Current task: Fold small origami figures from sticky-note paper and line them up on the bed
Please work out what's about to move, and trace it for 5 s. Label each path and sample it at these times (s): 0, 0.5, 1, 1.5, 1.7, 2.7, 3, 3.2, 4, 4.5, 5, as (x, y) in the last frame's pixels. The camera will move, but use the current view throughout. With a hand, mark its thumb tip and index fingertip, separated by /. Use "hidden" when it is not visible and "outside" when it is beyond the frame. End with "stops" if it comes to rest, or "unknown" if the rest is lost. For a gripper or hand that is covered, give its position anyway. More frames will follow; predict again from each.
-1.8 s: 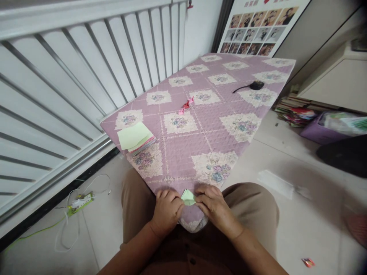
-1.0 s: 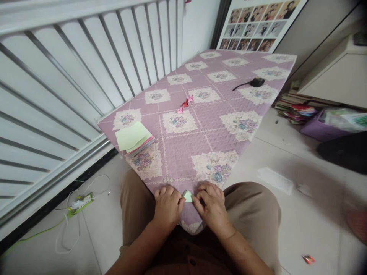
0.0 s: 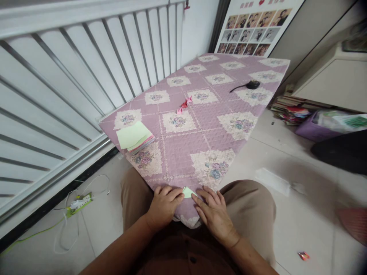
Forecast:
small green origami figure: (188, 192) (185, 193) (184, 189) (185, 186) (186, 190) (187, 209) (186, 203) (185, 197) (183, 182) (182, 185) (182, 186)
left hand: (178, 202)/(185, 196) (182, 198)/(183, 196) (180, 187)/(183, 188) (182, 187)/(187, 184) (183, 190)/(188, 189) (177, 211)/(187, 209) (184, 207)/(185, 208) (183, 199)/(184, 200) (183, 188)/(181, 191) (183, 190)/(182, 191) (184, 190)/(183, 194)
right hand: (197, 205)/(191, 196) (190, 196)/(190, 195) (188, 189)/(189, 192) (191, 185)/(188, 186) (193, 185)/(189, 187) (195, 210)/(189, 212) (186, 209)/(188, 211) (185, 198)/(188, 204) (186, 183)/(191, 173) (186, 184)/(188, 187) (185, 180)/(188, 182)

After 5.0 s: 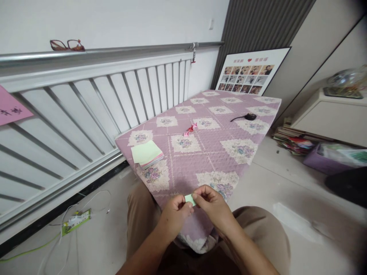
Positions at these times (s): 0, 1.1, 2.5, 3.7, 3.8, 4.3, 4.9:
small green origami figure: (190, 199) (191, 202) (193, 201) stops
left hand: (192, 204)/(190, 209) (191, 207)/(190, 214) (195, 218)/(196, 206) (189, 199)/(192, 199) (190, 200)/(192, 199) (192, 202)/(191, 202) (189, 208)/(190, 209)
right hand: (192, 193)/(195, 196) (193, 192)/(195, 202) (199, 203)/(198, 203) (197, 200)/(196, 201) (196, 201)/(196, 202) (198, 202)/(197, 204) (199, 208)/(196, 210)

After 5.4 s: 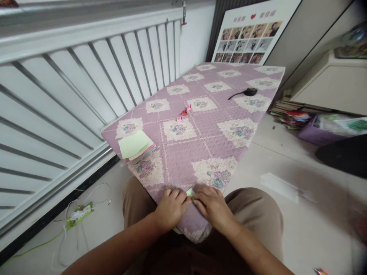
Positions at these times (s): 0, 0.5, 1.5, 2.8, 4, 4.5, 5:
small green origami figure: (190, 193) (189, 194) (192, 194) (190, 199) (190, 197) (190, 198) (191, 202)
left hand: (187, 204)/(192, 198) (186, 193)/(185, 189) (188, 194)/(188, 194) (184, 201)/(185, 205) (186, 197)/(183, 198) (186, 200)/(184, 198) (186, 202)/(186, 202)
right hand: (195, 199)/(193, 197) (192, 193)/(193, 189) (194, 194)/(194, 196) (195, 200)/(197, 202) (194, 207)/(190, 198) (192, 211)/(189, 199) (196, 202)/(195, 201)

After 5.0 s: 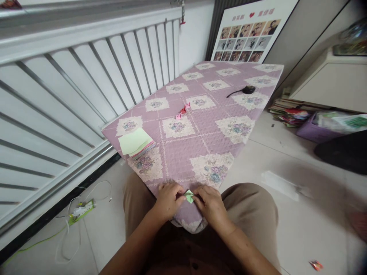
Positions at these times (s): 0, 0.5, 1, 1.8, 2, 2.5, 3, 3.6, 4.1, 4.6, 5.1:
small green origami figure: (189, 196) (189, 195) (188, 185) (186, 187) (184, 187) (188, 179) (177, 130) (176, 122) (175, 120) (173, 119) (171, 116)
left hand: (184, 196)/(184, 196) (185, 195)/(186, 198) (178, 186)/(180, 186) (180, 190)/(185, 185) (181, 190)/(185, 186) (178, 182)/(182, 183) (172, 137)/(173, 137) (172, 126)/(172, 127) (170, 126)/(170, 126) (169, 126)/(169, 126) (167, 123)/(169, 125)
right hand: (193, 196)/(193, 195) (192, 194)/(193, 198) (196, 184)/(195, 187) (192, 186)/(189, 186) (190, 185)/(188, 187) (201, 167)/(197, 163) (205, 152)/(205, 146) (206, 152)/(205, 146) (203, 149)/(204, 143) (185, 120)/(184, 118) (181, 118)/(180, 120)

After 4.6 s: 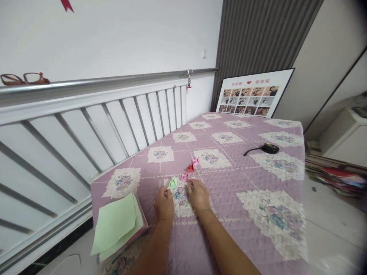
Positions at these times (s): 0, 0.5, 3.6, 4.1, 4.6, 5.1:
small green origami figure: (173, 183) (171, 180) (181, 177) stops
pink origami figure: (185, 177) (181, 179) (174, 185) (170, 190) stops
light green paper sheet: (115, 222) (115, 222) (115, 222) (115, 222) (114, 219) outside
left hand: (167, 190)/(168, 190) (166, 186)/(168, 188) outside/(184, 271) (136, 253)/(143, 244) (115, 229)/(119, 229) outside
right hand: (189, 185)/(189, 181) (184, 182)/(183, 183) (181, 188)/(179, 188) outside outside outside

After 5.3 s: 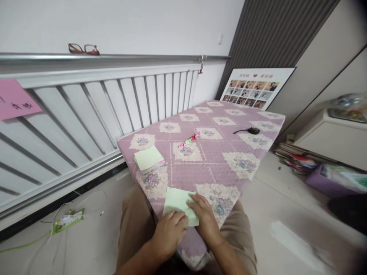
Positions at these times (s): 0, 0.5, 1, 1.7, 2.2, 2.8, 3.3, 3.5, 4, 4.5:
left hand: (184, 229)/(188, 218) (165, 220)/(174, 211) (169, 213)/(167, 217) (187, 246)/(187, 213) (184, 249)/(185, 216) (173, 247)/(172, 214) (168, 217)/(172, 209) (171, 220)/(173, 211) (171, 222)/(174, 220) (168, 214)/(169, 217)
right hand: (193, 212)/(187, 206) (199, 217)/(192, 211) (197, 210)/(197, 207) (195, 208)/(200, 216) (179, 225)/(177, 203) (200, 219)/(200, 204) (182, 216)/(181, 212) (182, 216)/(181, 213) (186, 219)/(183, 219) (186, 217)/(187, 222)

